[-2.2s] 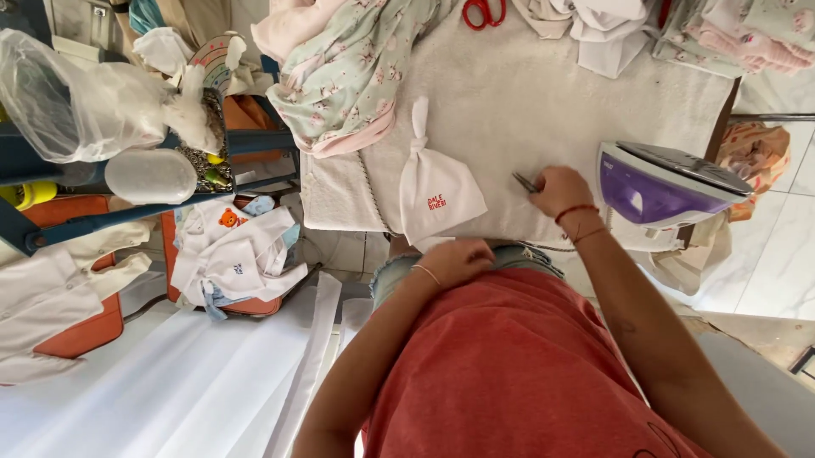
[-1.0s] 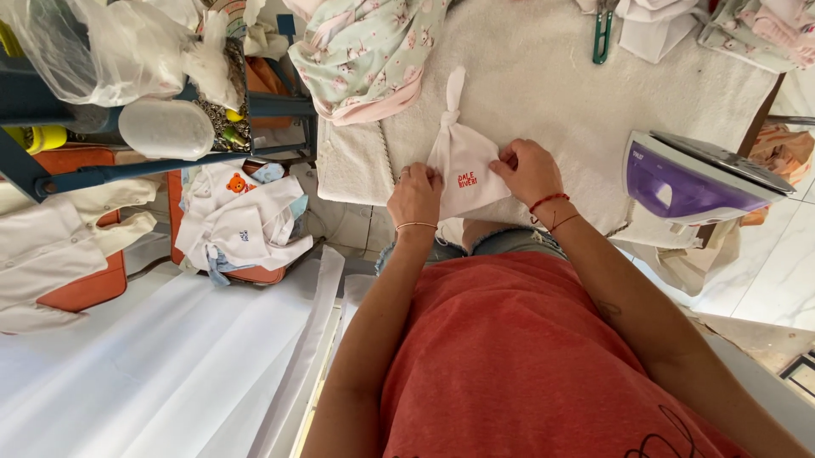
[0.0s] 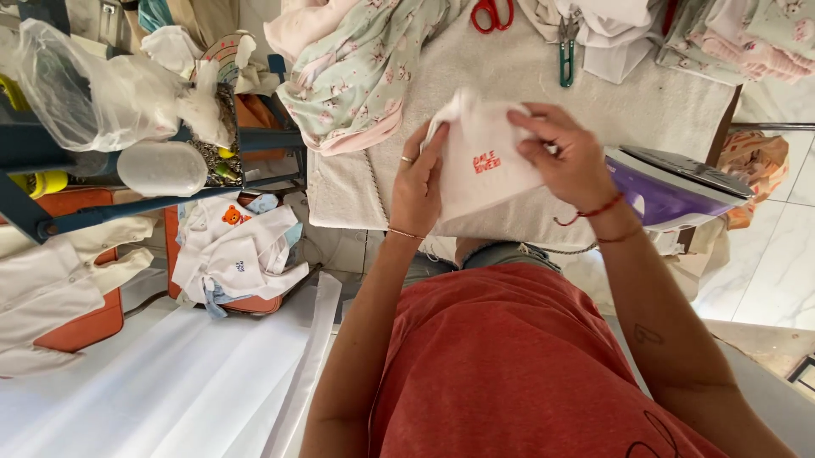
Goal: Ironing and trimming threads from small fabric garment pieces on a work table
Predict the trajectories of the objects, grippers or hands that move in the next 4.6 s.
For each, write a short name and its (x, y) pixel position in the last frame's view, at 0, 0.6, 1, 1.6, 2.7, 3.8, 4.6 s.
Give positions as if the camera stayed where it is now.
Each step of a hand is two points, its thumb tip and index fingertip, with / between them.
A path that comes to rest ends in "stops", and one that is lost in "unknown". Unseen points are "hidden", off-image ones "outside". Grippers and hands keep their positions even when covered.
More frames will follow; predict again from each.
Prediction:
white knotted baby hat with red lettering: (484, 153) (465, 160) (460, 174) (459, 180) (445, 180) (439, 185) (453, 174)
purple and white iron: (675, 188) (675, 188) (675, 188) (675, 188) (489, 218) (482, 203) (478, 214)
left hand: (437, 159)/(445, 125) (466, 192)/(475, 168) (456, 218)/(428, 170) (440, 237)/(424, 174) (429, 166)/(419, 163) (421, 169)/(415, 165) (411, 168)/(410, 164)
right hand: (516, 145)/(508, 113) (474, 197)/(481, 185) (467, 201)/(471, 188) (453, 239)/(466, 234) (472, 225)/(506, 228) (466, 203)/(497, 212) (468, 244)/(493, 232)

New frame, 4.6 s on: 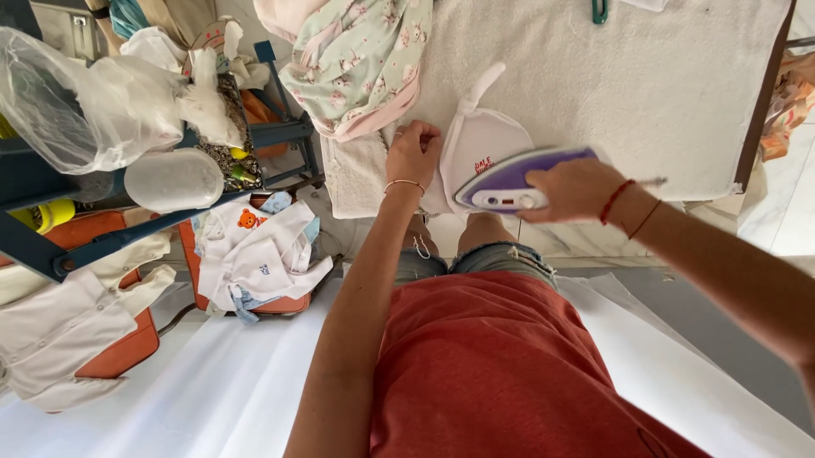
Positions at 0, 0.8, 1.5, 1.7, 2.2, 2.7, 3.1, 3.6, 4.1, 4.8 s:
green thread snips: (599, 10) (599, 10) (599, 10) (599, 10) (599, 10) (599, 10) (599, 10) (599, 10) outside (552, 156)
purple and white iron: (522, 182) (509, 159) (498, 161) (494, 163) (600, 183) (668, 120) (659, 111) stops
left hand: (437, 142)/(435, 137) (396, 197)/(395, 193) (393, 197)/(392, 191) (393, 196)/(393, 190) (432, 176)/(430, 173) (481, 154)/(460, 128) (556, 230)/(557, 223) (551, 178)/(537, 176) (535, 160)/(526, 167) (531, 170)/(522, 169)
right hand: (517, 216)/(542, 199) (508, 195)/(530, 170) (491, 196)/(515, 176) (486, 200)/(511, 176) (600, 216)/(628, 196) (675, 123)/(695, 123) (673, 105)/(687, 113) (663, 102)/(726, 59) outside (553, 162)/(560, 152)

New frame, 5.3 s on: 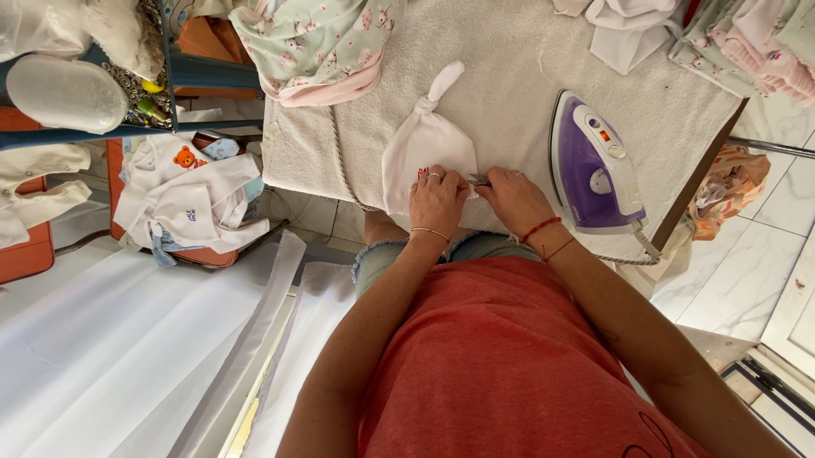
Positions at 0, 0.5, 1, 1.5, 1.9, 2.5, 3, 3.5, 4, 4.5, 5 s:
white knotted baby hat with red lettering: (428, 150) (428, 150) (424, 159) (417, 150) (418, 164) (395, 196) (299, 231) (162, 252) (180, 215) stops
green thread snips: (480, 181) (500, 176) (496, 179) (452, 182) (434, 181) (413, 192) (267, 221) (49, 258) (266, 193) (367, 142) (367, 142)
purple and white iron: (595, 165) (595, 165) (595, 165) (595, 165) (595, 165) (595, 165) (595, 165) (595, 165) (595, 165) (595, 165) (577, 176)
left hand: (465, 191)/(457, 188) (478, 190)/(466, 184) (460, 220)/(450, 218) (418, 185)/(415, 191) (372, 151)/(372, 159) (379, 233)/(343, 183) (148, 330)/(154, 312) (15, 368)/(21, 370) (235, 298)/(229, 281) (310, 249)/(314, 233) (524, 207)/(536, 194)
right hand: (477, 188)/(490, 183) (490, 175)/(501, 183) (473, 180)/(488, 183) (436, 194)/(442, 166) (410, 186)/(417, 191) (373, 198)/(389, 208) (230, 244)/(228, 232) (3, 298)/(1, 284) (216, 220)/(234, 196) (368, 169)/(387, 127) (608, 187)/(623, 165)

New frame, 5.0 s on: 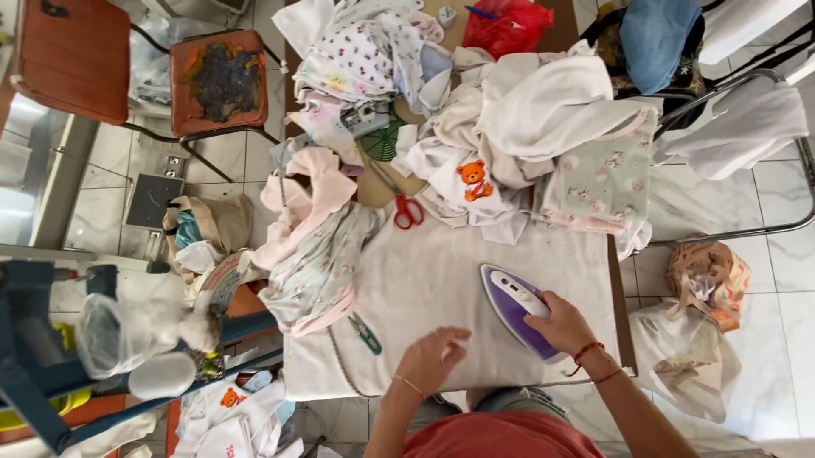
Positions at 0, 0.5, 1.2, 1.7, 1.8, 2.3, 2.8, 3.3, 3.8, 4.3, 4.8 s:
purple and white iron: (522, 312) (588, 294) stops
white baby pants: (474, 66) (474, 66) (480, 55) outside outside (480, 319) (444, 342) (436, 320) stops
left hand: (459, 349)/(467, 337) (453, 76)/(455, 82) (471, 35)/(467, 43) outside (472, 65)/(463, 61) (452, 340)/(436, 278) (406, 306)/(406, 283) (389, 309)/(383, 291) (393, 317)/(390, 281) (401, 335)/(404, 315) (473, 391)/(472, 382)
right hand: (529, 315)/(537, 297) (583, 316)/(614, 303) unknown

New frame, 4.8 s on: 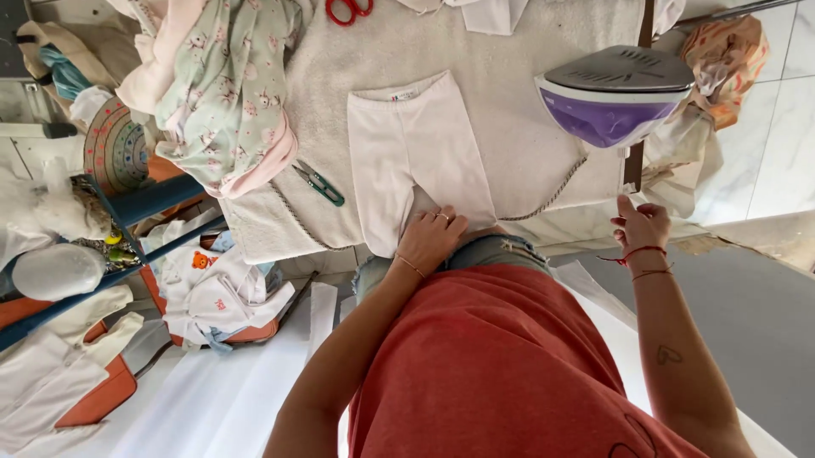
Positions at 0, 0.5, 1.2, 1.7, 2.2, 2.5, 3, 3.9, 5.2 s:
white baby pants: (418, 155) (413, 155) (403, 156) (408, 155) (396, 165) (386, 167) (391, 164) (388, 164) (397, 163)
red-handled scissors: (348, 9) hidden hidden hidden hidden hidden (341, 14) (456, 209) (488, 260)
left hand: (460, 233)/(459, 224) (461, 210)/(461, 200) (432, 210)/(425, 205) (422, 198)/(432, 198) (419, 224)/(427, 200) (396, 232)/(387, 196) (360, 243)/(352, 216) (387, 223)/(378, 202) (424, 227)/(415, 205)
right hand: (622, 201)/(642, 208) (470, 216)/(477, 183) (435, 201)/(445, 179) (454, 199)/(452, 200) (431, 172)/(431, 198) (386, 139)/(390, 140) (314, 76)/(295, 64) (411, 244)/(429, 224) (474, 291)/(483, 265)

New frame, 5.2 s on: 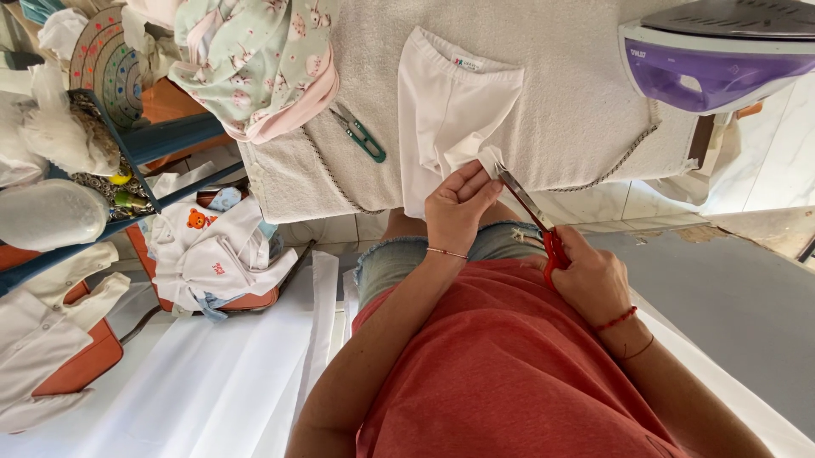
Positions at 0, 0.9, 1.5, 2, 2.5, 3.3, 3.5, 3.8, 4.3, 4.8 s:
red-handled scissors: (542, 229) (548, 224) (566, 178) (558, 202) (571, 182) (564, 220) (548, 227) (546, 223) (543, 222) (551, 227)
left hand: (498, 184)/(483, 160) (502, 192)/(491, 166) (509, 214)/(499, 194) (504, 205)/(502, 202) (500, 211)/(499, 215) (459, 177)/(478, 153) (461, 174)/(482, 146) (460, 177)/(482, 150) (476, 175)/(486, 150) (511, 202)/(499, 160)
right hand: (543, 261)/(553, 233) (533, 253)/(562, 228) (528, 202)/(546, 194) (521, 208)/(542, 204) (526, 198)/(552, 189) (541, 239)/(562, 227) (554, 249)/(559, 227) (528, 255)/(559, 220) (526, 250)/(552, 224) (536, 255)/(560, 232)

